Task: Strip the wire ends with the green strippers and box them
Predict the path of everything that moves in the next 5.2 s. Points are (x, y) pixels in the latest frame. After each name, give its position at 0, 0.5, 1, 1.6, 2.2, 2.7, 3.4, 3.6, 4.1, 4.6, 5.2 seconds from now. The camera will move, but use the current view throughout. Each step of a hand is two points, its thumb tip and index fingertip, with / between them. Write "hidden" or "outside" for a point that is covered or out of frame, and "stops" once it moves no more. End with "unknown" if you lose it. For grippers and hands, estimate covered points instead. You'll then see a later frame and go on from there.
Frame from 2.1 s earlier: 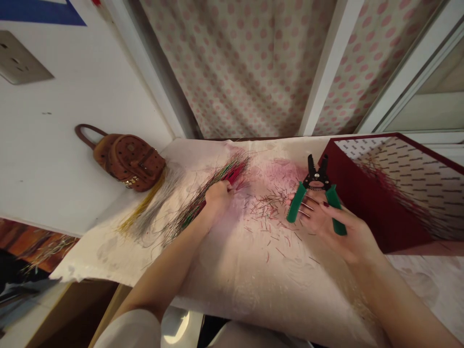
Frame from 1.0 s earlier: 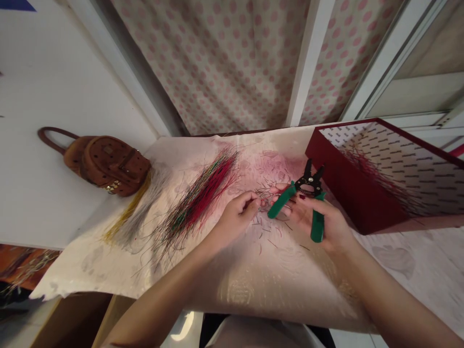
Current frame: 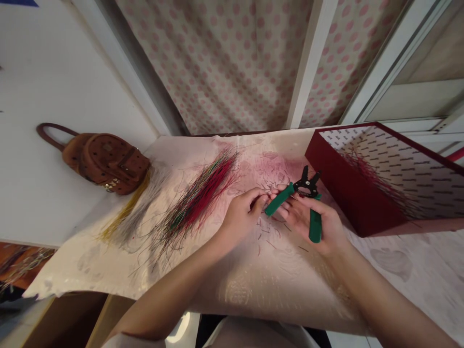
green-handled wire strippers: (305, 189) (304, 187) (277, 205) (271, 211) (270, 213) (270, 212) (271, 212) (272, 212) stops
thin red wire: (268, 197) (267, 193) (251, 190) (249, 191) (249, 193) (249, 194) (248, 195) (249, 194) (249, 192) (245, 191) (235, 189)
left hand: (266, 198)/(268, 206) (267, 193)/(266, 202) (251, 185)/(248, 196) (254, 190)/(252, 201) (255, 193)/(253, 203) (254, 193)/(252, 204) (255, 193)/(252, 205) (256, 194)/(254, 203) (250, 194)/(254, 202) (245, 189)/(246, 208) (234, 182)/(236, 201)
right hand: (296, 195)/(289, 186) (295, 195)/(287, 187) (270, 214)/(264, 210) (263, 219)/(259, 224) (262, 222)/(260, 225) (262, 222)/(268, 232) (265, 222)/(269, 230) (266, 220)/(271, 228) (272, 217)/(275, 221) (271, 219)/(275, 224) (275, 217)/(281, 220)

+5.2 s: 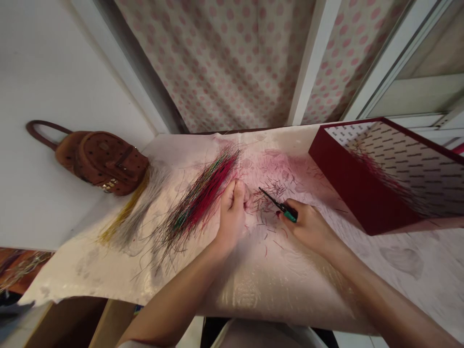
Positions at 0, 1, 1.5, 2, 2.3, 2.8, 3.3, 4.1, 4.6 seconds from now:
green-handled wire strippers: (281, 208) (291, 197) (298, 185) (299, 190) (300, 187) (307, 185) (312, 184) (279, 209) (277, 211)
thin red wire: (242, 189) (236, 190) (257, 195) (244, 194) (269, 201) (269, 199) (266, 196) (254, 193) (255, 194)
left hand: (241, 181)/(243, 201) (229, 177)/(232, 199) (244, 182)/(244, 202) (238, 185)/(241, 194) (269, 198)/(270, 213) (270, 200)/(272, 218) (266, 197)/(268, 207) (258, 192)/(257, 205) (260, 194)/(257, 207)
right hand: (282, 216)/(289, 220) (291, 204)/(298, 209) (288, 191)/(284, 193) (289, 195)/(286, 198) (288, 194)/(284, 198) (296, 189)/(290, 190) (300, 188)/(293, 189) (270, 216)/(268, 220) (268, 216)/(268, 222)

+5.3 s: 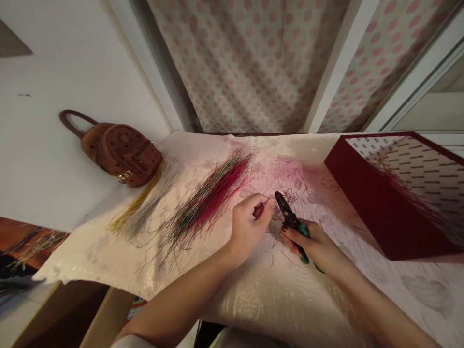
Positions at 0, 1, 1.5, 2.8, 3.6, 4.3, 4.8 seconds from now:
green-handled wire strippers: (290, 219) (294, 223) (311, 205) (296, 215) stops
thin red wire: (268, 201) (270, 201) (250, 196) (280, 205) (289, 212) (289, 213) (288, 209)
left hand: (273, 202)/(268, 214) (269, 196)/(264, 213) (252, 186)/(246, 205) (282, 205)/(279, 219) (286, 216)/(279, 230) (286, 219)/(286, 223) (286, 208)/(287, 214)
right hand: (281, 228)/(293, 245) (286, 229)/(291, 235) (308, 213)/(312, 219) (305, 203)/(303, 214) (309, 202)/(307, 207) (315, 201)/(315, 209) (305, 206)/(300, 212)

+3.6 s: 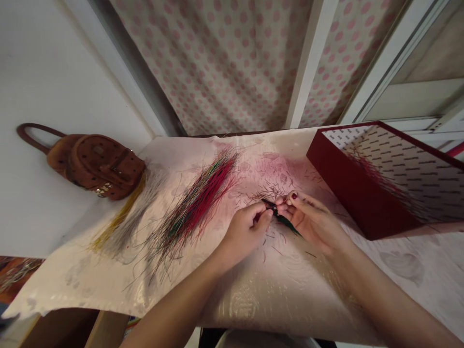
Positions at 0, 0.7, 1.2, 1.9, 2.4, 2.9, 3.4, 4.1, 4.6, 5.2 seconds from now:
thin red wire: (274, 208) (274, 209) (273, 205) (270, 205) (272, 209) (272, 210) (268, 209) (273, 212) (278, 217) (281, 217)
left hand: (272, 212)/(267, 226) (272, 215)/(272, 219) (271, 204)/(273, 210) (268, 202)/(269, 208) (271, 209)/(272, 215) (268, 210)/(272, 213) (265, 206)/(270, 215) (271, 213)/(273, 218) (277, 218)/(277, 221) (279, 217)/(279, 219)
right hand: (291, 196)/(290, 201) (296, 194)/(297, 202) (288, 200)/(284, 206) (282, 211)/(278, 215) (284, 214)/(275, 213) (282, 209)/(279, 211) (281, 210)/(276, 212) (280, 210)/(278, 212) (282, 213)/(288, 218) (283, 213)/(288, 219)

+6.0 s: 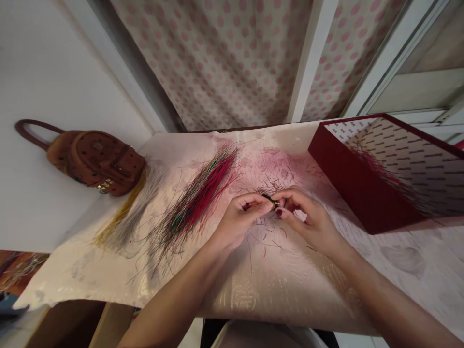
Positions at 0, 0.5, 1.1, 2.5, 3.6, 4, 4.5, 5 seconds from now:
right hand: (279, 210)/(274, 203) (279, 208)/(283, 218) (278, 211)/(272, 202) (280, 208)/(274, 198) (277, 213)/(271, 207) (276, 214)/(272, 209) (279, 210)/(277, 211) (282, 205)/(293, 214)

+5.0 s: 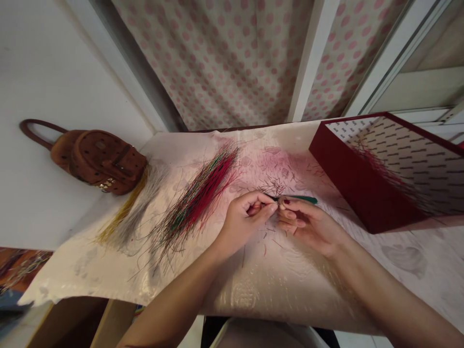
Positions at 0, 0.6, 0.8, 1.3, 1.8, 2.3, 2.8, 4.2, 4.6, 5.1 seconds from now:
left hand: (278, 207)/(275, 210) (273, 203)/(270, 206) (274, 203)/(270, 206) (275, 203)/(271, 206) (274, 204)/(268, 209) (272, 202)/(265, 207) (276, 208)/(268, 212) stops
right hand: (282, 204)/(293, 213) (282, 207)/(277, 204) (282, 206)/(278, 206) (281, 209)/(280, 210) (278, 211)/(274, 206) (278, 211)/(275, 209) (280, 206)/(276, 206) (282, 206)/(280, 206) (279, 208)/(274, 204) (278, 206)/(278, 215)

